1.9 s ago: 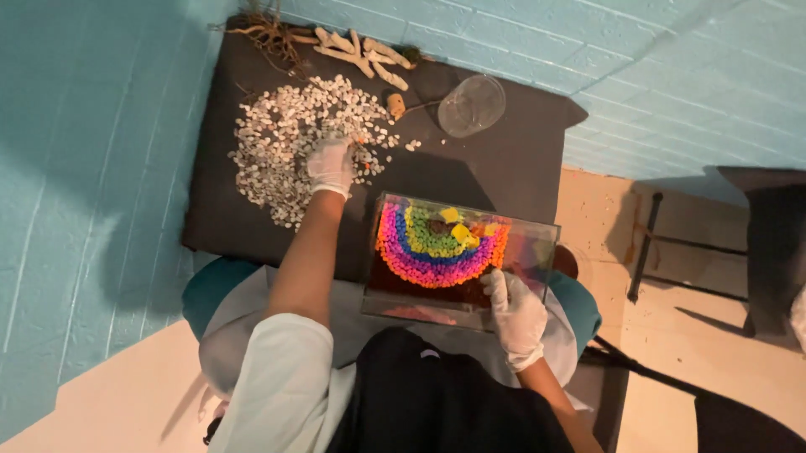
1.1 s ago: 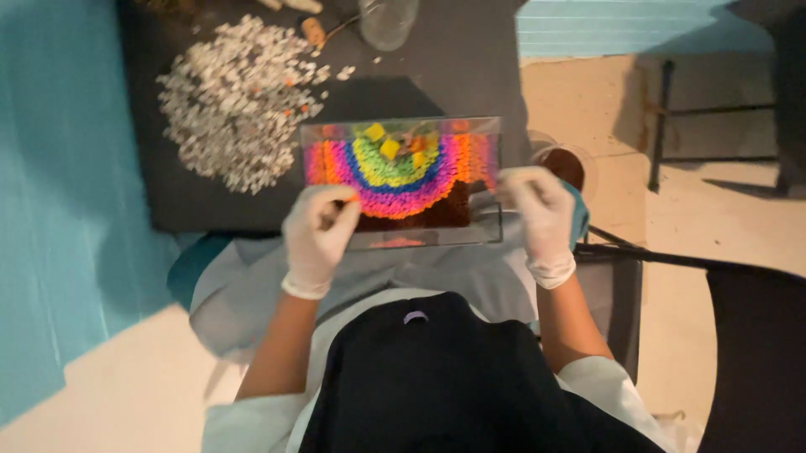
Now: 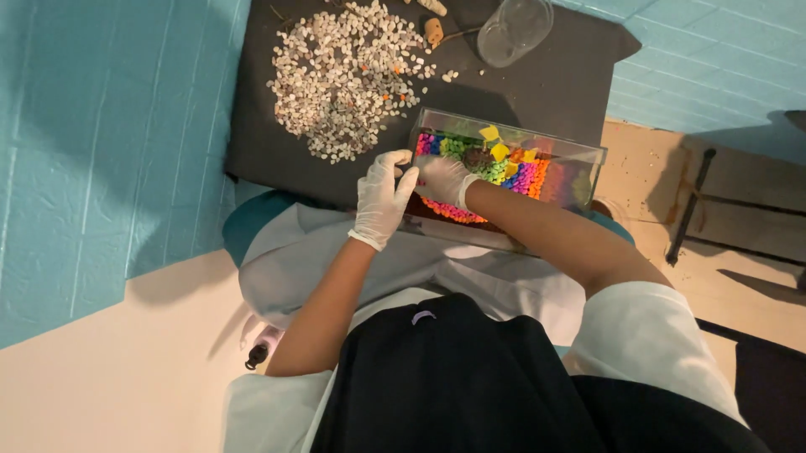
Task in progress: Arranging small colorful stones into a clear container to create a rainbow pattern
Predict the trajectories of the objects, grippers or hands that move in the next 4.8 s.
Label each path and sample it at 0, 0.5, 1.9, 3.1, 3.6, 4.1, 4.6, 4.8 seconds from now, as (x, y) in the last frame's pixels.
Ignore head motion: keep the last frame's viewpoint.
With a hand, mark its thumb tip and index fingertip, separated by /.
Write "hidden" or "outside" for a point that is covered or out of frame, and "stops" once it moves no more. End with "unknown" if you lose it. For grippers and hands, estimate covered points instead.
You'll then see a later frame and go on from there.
small orange stone: (404, 97) (404, 97) hidden (414, 176) hidden hidden hidden hidden
left hand: (418, 173)/(408, 155) (417, 171)/(409, 160) (400, 96)/(397, 97) (406, 189)/(396, 182) stops
right hand: (411, 189)/(423, 180) (414, 186)/(422, 180) (503, 210)/(512, 213) (416, 182)/(414, 180) (403, 183)/(409, 182) (406, 193)/(413, 187) (405, 184)/(416, 182) (406, 185)/(415, 184)

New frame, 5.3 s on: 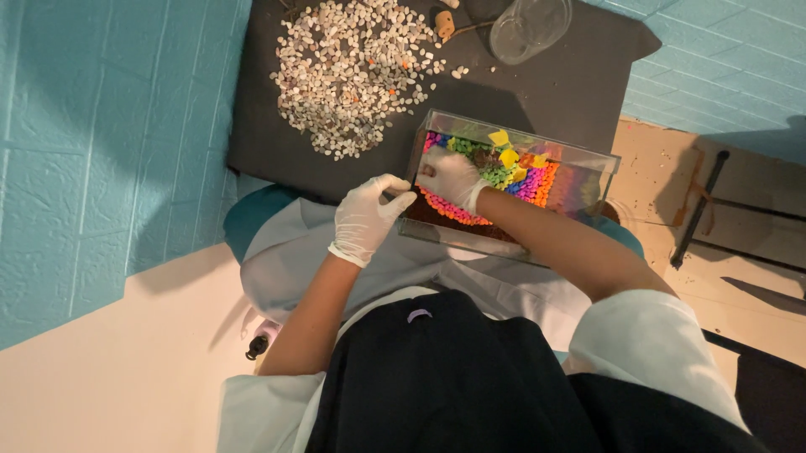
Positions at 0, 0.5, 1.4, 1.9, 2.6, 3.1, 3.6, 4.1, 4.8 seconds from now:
small orange stone: (392, 93) (392, 93) (391, 95) (390, 96) (512, 196) hidden hidden hidden hidden
left hand: (416, 194)/(407, 188) (378, 116)/(378, 112) (388, 77)/(383, 75) (396, 97)/(398, 97) (502, 195)/(513, 201) (466, 198)/(456, 205) (466, 198)/(456, 207) (466, 200)/(457, 206) (415, 149)/(423, 145)
right hand: (417, 179)/(424, 176) (504, 215)/(505, 215) (510, 213)/(515, 220) (528, 206)/(523, 203) (528, 210)/(521, 199) (544, 197)/(543, 196) (544, 193)/(539, 197) (551, 196)/(547, 200) (497, 225)/(497, 225)

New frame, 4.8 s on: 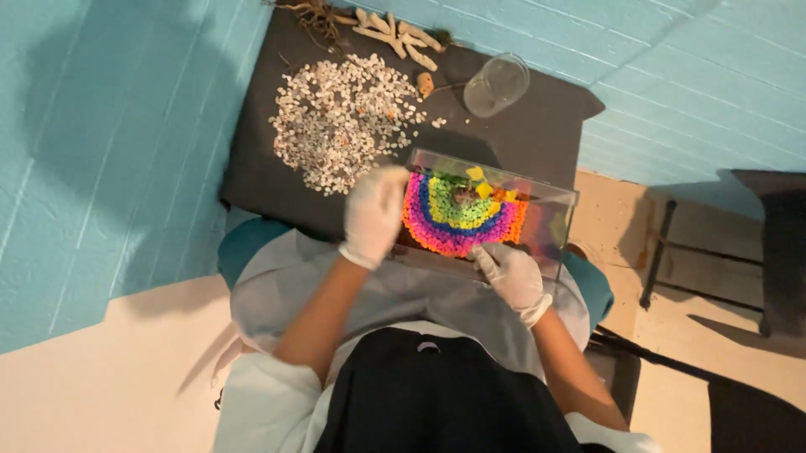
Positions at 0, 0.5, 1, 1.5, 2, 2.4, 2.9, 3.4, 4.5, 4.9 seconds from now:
small orange stone: hidden hidden (356, 115) (427, 249) hidden hidden hidden hidden hidden hidden
left hand: (400, 182)/(407, 178) (359, 113)/(361, 109) (362, 115)/(360, 117) (426, 249)/(423, 247) (451, 234)/(447, 234) (453, 229)/(448, 231) (452, 230)/(447, 232) (452, 228)/(448, 230) (383, 115)/(383, 111) (376, 134)/(380, 116)
right hand: (473, 253)/(474, 255) (473, 240)/(481, 242) (479, 241)/(483, 241) (431, 255)/(428, 246) (514, 236)/(510, 235) (515, 222)/(517, 218) (521, 217)/(518, 212) (525, 215)/(523, 217) (484, 240)/(491, 241) (484, 237)/(494, 245)

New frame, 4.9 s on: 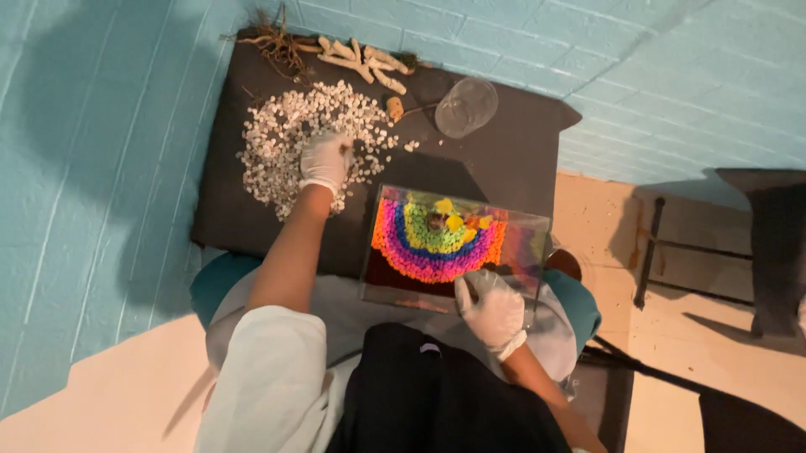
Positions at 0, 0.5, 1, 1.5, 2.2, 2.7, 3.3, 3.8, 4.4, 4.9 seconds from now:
small orange stone: hidden hidden hidden hidden hidden hidden (321, 169) (332, 193) (401, 256) hidden
left hand: (346, 164)/(349, 146) (405, 256)/(401, 245) (370, 235)/(365, 216) (379, 232)/(372, 216) (372, 229)/(368, 220) (317, 171)/(316, 171) (321, 170)/(318, 171) (331, 198)/(331, 193) (396, 260)/(393, 243) (376, 238)/(368, 212)
right hand: (454, 276)/(466, 284) (412, 267)/(413, 249) (400, 260)/(397, 250) (377, 243)/(387, 249) (389, 267)/(396, 266) (420, 272)/(425, 268) (418, 271)/(423, 268) (422, 262)/(422, 259) (403, 261)/(402, 249) (384, 248)/(387, 244)

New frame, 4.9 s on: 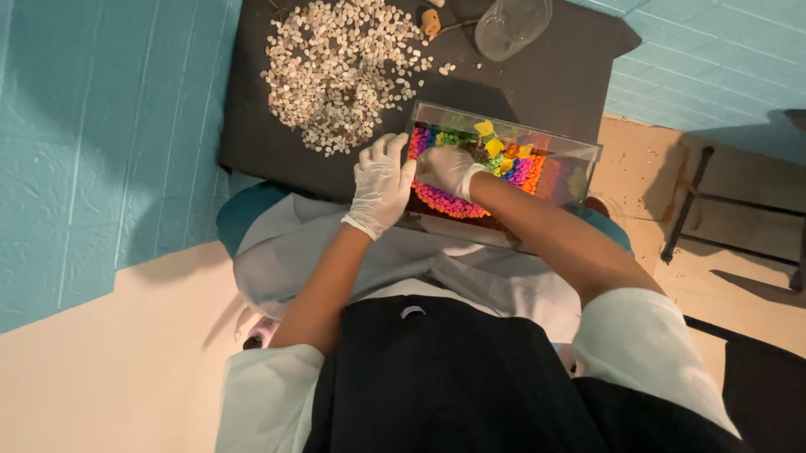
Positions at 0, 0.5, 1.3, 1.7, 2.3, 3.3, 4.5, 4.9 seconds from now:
left hand: (412, 165)/(404, 137) (416, 166)/(409, 141) (414, 164)/(406, 141) (384, 84)/(385, 76) (385, 77)/(380, 78) (527, 188)/(531, 170) (454, 185)/(458, 183) (441, 176)/(453, 170)
right hand: (416, 180)/(419, 177) (417, 177)/(424, 176) (440, 192)/(445, 187) (498, 207)/(504, 203) (506, 205)/(511, 205) (528, 195)/(528, 179) (527, 178)/(524, 182) (524, 194)/(525, 196)

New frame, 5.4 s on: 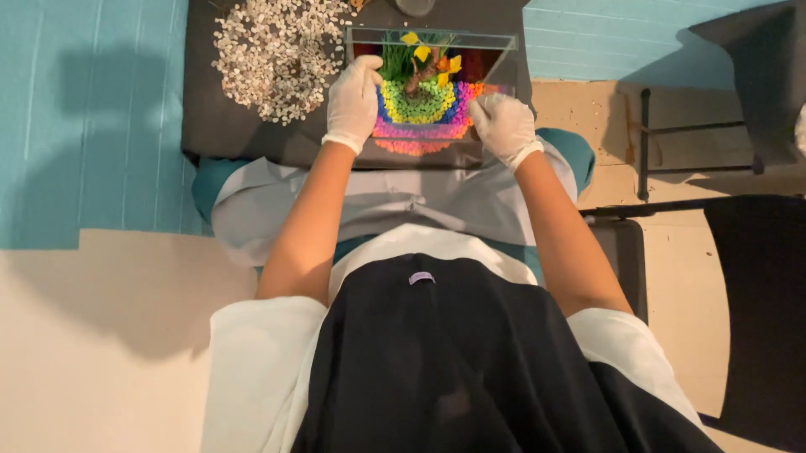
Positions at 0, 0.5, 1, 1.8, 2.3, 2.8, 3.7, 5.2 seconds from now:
clear glass tank with rainbow stones: (431, 96) (431, 100) (422, 98) (422, 117) (423, 91) (423, 91) (423, 91) (423, 101)
left hand: (367, 72)/(381, 66) (370, 84)/(386, 75) (355, 76)/(363, 55) (342, 93)/(342, 87) (291, 96)/(259, 84) (293, 94)/(266, 83) (296, 95)/(267, 85) (335, 116)/(345, 111)
right hand: (469, 102)/(490, 122) (474, 100)/(488, 119) (496, 89)/(485, 88) (494, 100)/(481, 99) (514, 71)/(514, 57) (439, 117)/(410, 106) (437, 122)/(419, 111) (505, 103)/(493, 89)

